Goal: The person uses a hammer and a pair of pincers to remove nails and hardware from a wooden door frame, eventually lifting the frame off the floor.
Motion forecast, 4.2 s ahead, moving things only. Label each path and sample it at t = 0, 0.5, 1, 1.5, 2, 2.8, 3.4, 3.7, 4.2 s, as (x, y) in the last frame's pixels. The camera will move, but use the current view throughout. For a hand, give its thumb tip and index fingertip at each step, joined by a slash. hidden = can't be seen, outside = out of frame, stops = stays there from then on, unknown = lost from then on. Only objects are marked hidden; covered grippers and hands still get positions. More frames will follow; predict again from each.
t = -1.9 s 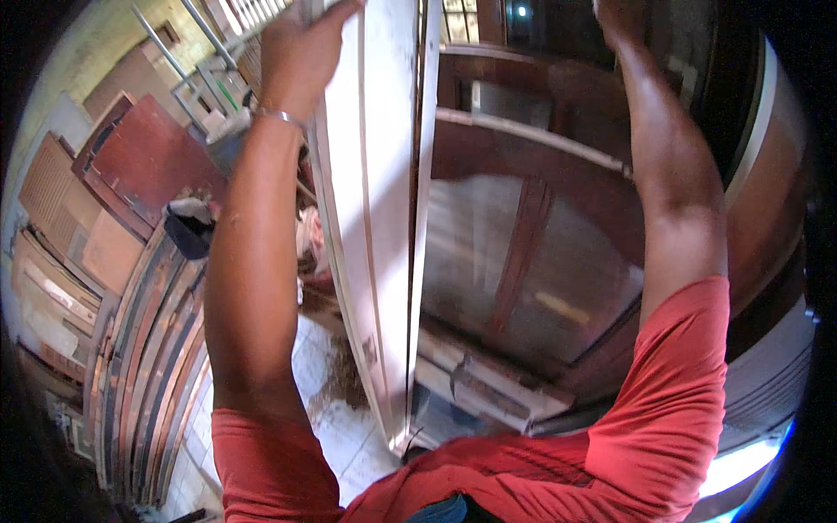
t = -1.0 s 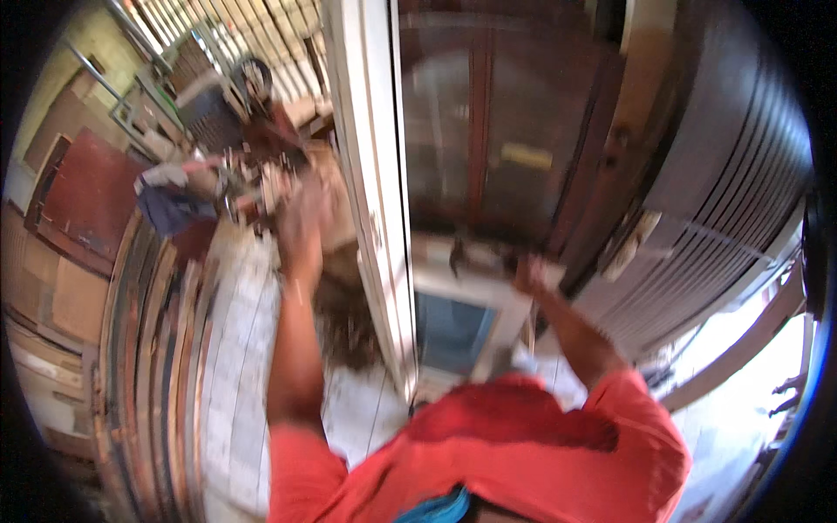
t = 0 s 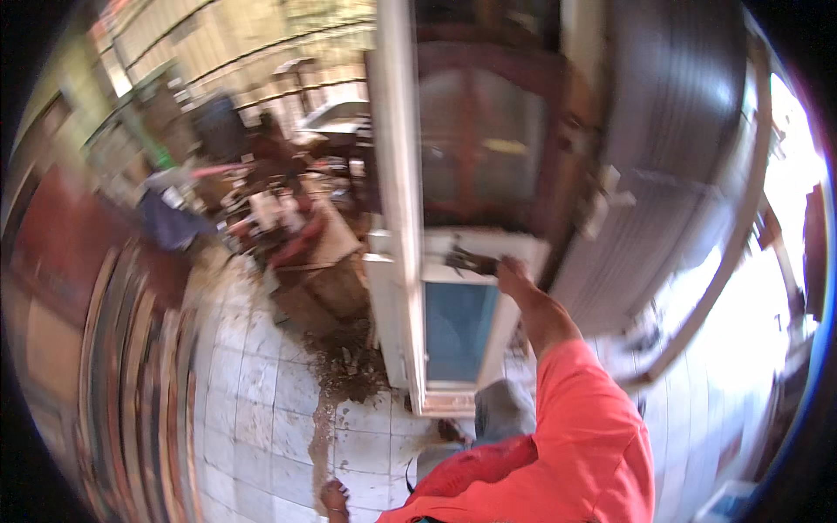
claw hammer with wooden handle: (481, 264) (532, 439) outside outside outside (526, 517) outside outside (520, 520)
black-handled chisel blade: (476, 259) (533, 424) outside outside outside (539, 508) (524, 522) (520, 521) (531, 516)
left hand: (336, 480)/(340, 481) (377, 401)/(376, 409) (437, 428)/(434, 429) (428, 422)/(425, 422) (433, 293)/(392, 277) (393, 204)/(387, 205) (389, 224)/(364, 230) (388, 249)/(357, 256) (389, 252)/(362, 258)
right hand: (502, 277)/(503, 270) (528, 453)/(532, 452) outside outside outside (526, 515)/outside outside outside (518, 522)/outside

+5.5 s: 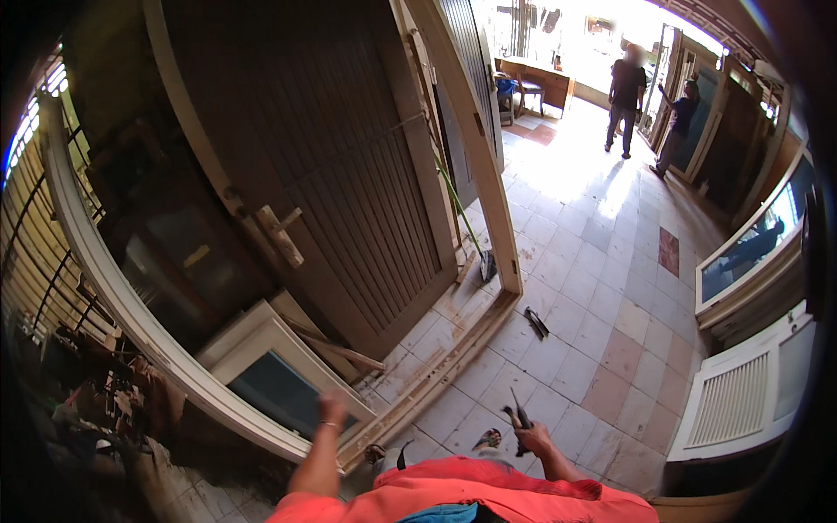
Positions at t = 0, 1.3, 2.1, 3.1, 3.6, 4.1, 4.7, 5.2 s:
claw hammer with wooden handle: (518, 429) (583, 385) (557, 208) outside outside stops
black-handled chisel blade: (521, 412) (428, 294) (438, 115) outside stops
left hand: (342, 390)/(336, 390) (433, 294)/(441, 303) (449, 125)/(452, 131) outside outside stops
right hand: (516, 431)/(521, 434) (579, 388)/(579, 393) (564, 216)/(563, 223) outside outside outside outside outside

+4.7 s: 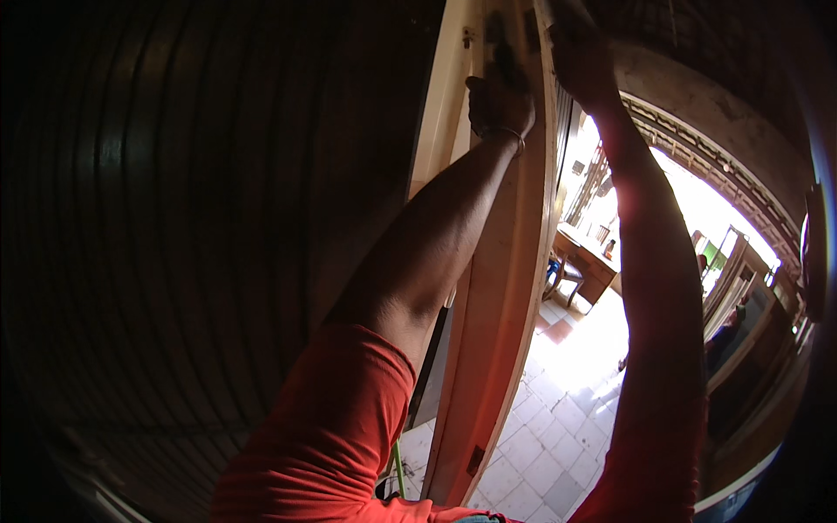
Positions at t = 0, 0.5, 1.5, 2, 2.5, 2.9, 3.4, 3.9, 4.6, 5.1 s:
claw hammer with wooden handle: (562, 18) (556, 27) (537, 22) (531, 16) (609, 13) (614, 4) (536, 16) (577, 294) (537, 299) (535, 302)
black-handled chisel blade: (502, 55) (505, 54) (512, 51) (516, 50) (517, 49) (517, 47) (516, 51) (505, 55) (480, 43) (480, 33)
left hand: (514, 60)/(501, 75) (521, 64)/(505, 64) (538, 61)/(526, 74) (547, 64)/(525, 78) (548, 64)/(520, 80) (548, 62)/(519, 81) (543, 65)/(511, 78) (533, 87)/(505, 61) (488, 69)/(465, 71) (492, 57)/(467, 67)
right hand: (547, 24)/(547, 6) (562, 39)/(564, 19) (557, 30)/(557, 18) (551, 46)/(542, 32) outside (592, 8)/outside (553, 30)/(552, 14) (528, 335)/(553, 320) (497, 351)/(522, 338) (497, 352)/(521, 346)

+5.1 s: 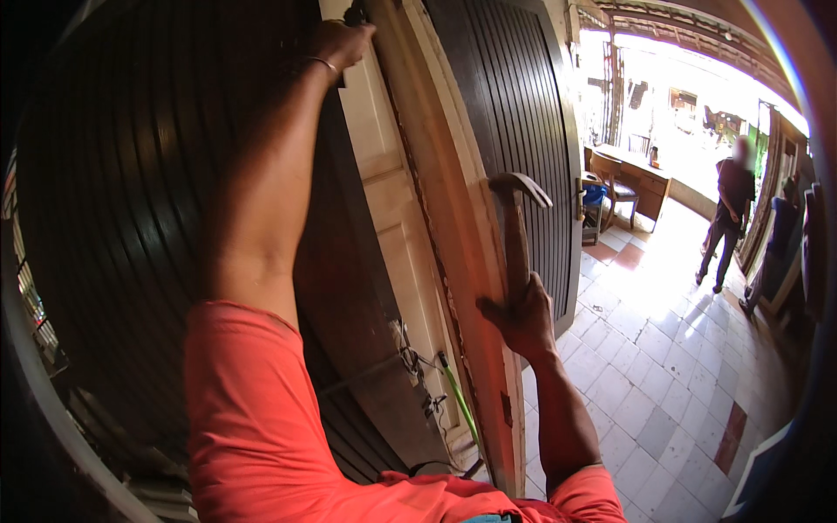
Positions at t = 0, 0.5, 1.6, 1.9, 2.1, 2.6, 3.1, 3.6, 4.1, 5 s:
claw hammer with wooden handle: (515, 242) (522, 239) outside outside outside outside (519, 9) (541, 216) (508, 237) (522, 232)
black-handled chisel blade: (354, 14) (365, 27) (384, 15) (385, 14) (389, 17) (385, 17) (386, 23) (366, 26) (345, 31) (421, 98)
left hand: (376, 28)/(364, 48) (387, 33)/(361, 22) (406, 15)/(379, 18) (404, 13)/(376, 15) (407, 13)/(377, 13) (411, 16)/(378, 21) (424, 25)/(382, 28) (381, 35)/(369, 38) (359, 52)/(351, 59) outside/(389, 10)
right hand: (484, 305)/(516, 292) (484, 304)/(519, 289) (448, 27)/(459, 10) outside outside outside (476, 75)/(489, 74) (486, 285)/(511, 273) (480, 301)/(507, 289) (482, 298)/(510, 286)

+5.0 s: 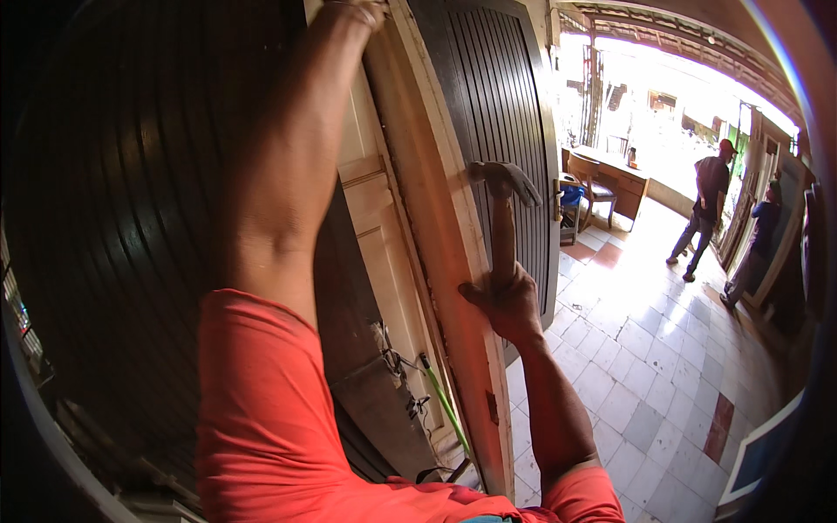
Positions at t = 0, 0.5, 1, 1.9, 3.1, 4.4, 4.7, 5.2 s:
claw hammer with wooden handle: (502, 229) (514, 261) (566, 478) outside outside stops
black-handled chisel blade: (408, 97) (480, 175) (579, 457) hidden outside stops
metal pincers: hidden hidden hidden outside outside (474, 260) (374, 87) outside
cream wooden door frame: (439, 222) (439, 222) (439, 222) (451, 425) (419, 418) (430, 236) (415, 286) (404, 221)
left hand: (373, 2)/(377, 12) (486, 229)/(477, 186) (552, 479)/(563, 456) (480, 445)/(497, 429) (473, 446)/(494, 433) (510, 382)/(517, 368) (515, 370)/(516, 357) (525, 368)/(516, 362)
right hand: (466, 291)/(492, 279) (493, 302)/(504, 314) (559, 481)/(548, 473) outside outside (468, 360)/(464, 316) (347, 106)/(347, 101) (362, 0)/outside

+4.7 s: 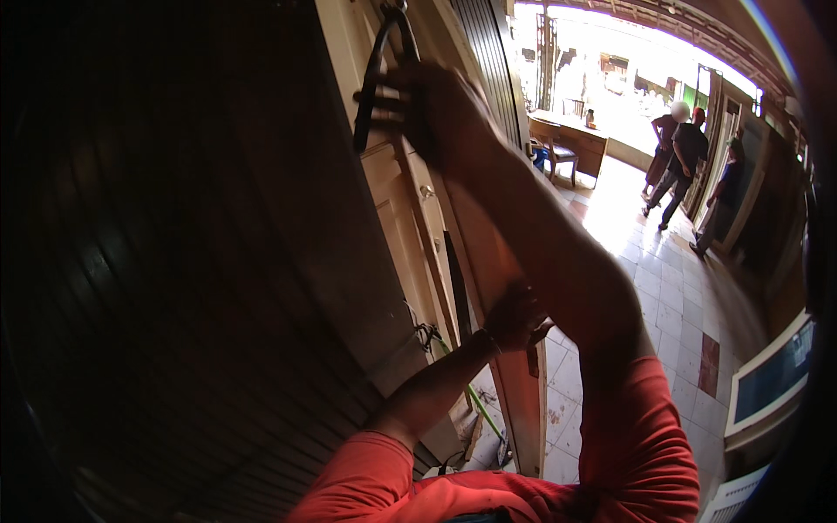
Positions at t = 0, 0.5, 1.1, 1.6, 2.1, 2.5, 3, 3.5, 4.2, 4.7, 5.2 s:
metal pincers: (390, 59) outside outside outside outside (501, 48) (697, 291) (722, 375) (765, 125) hidden hidden
cream wooden door frame: (487, 255) (457, 192) (448, 162) (443, 151) (447, 158) (470, 172) (475, 277) (471, 277) (542, 262) (624, 196) (716, 178)
left hand: (548, 324)/(546, 312) (557, 321)/(546, 317) (564, 322)/(555, 318) (564, 323)/(556, 317) (563, 320)/(554, 316) (509, 280)/(484, 255) (437, 231)/(442, 225) (441, 246)/(434, 219) (517, 245)/(501, 235) (613, 279)/(585, 255) (685, 309)/(657, 263)
right hand: (400, 74)/(392, 70) outside outside outside outside (524, 91)/(521, 54) (712, 355)/(715, 338) (720, 410)/(736, 393) unknown

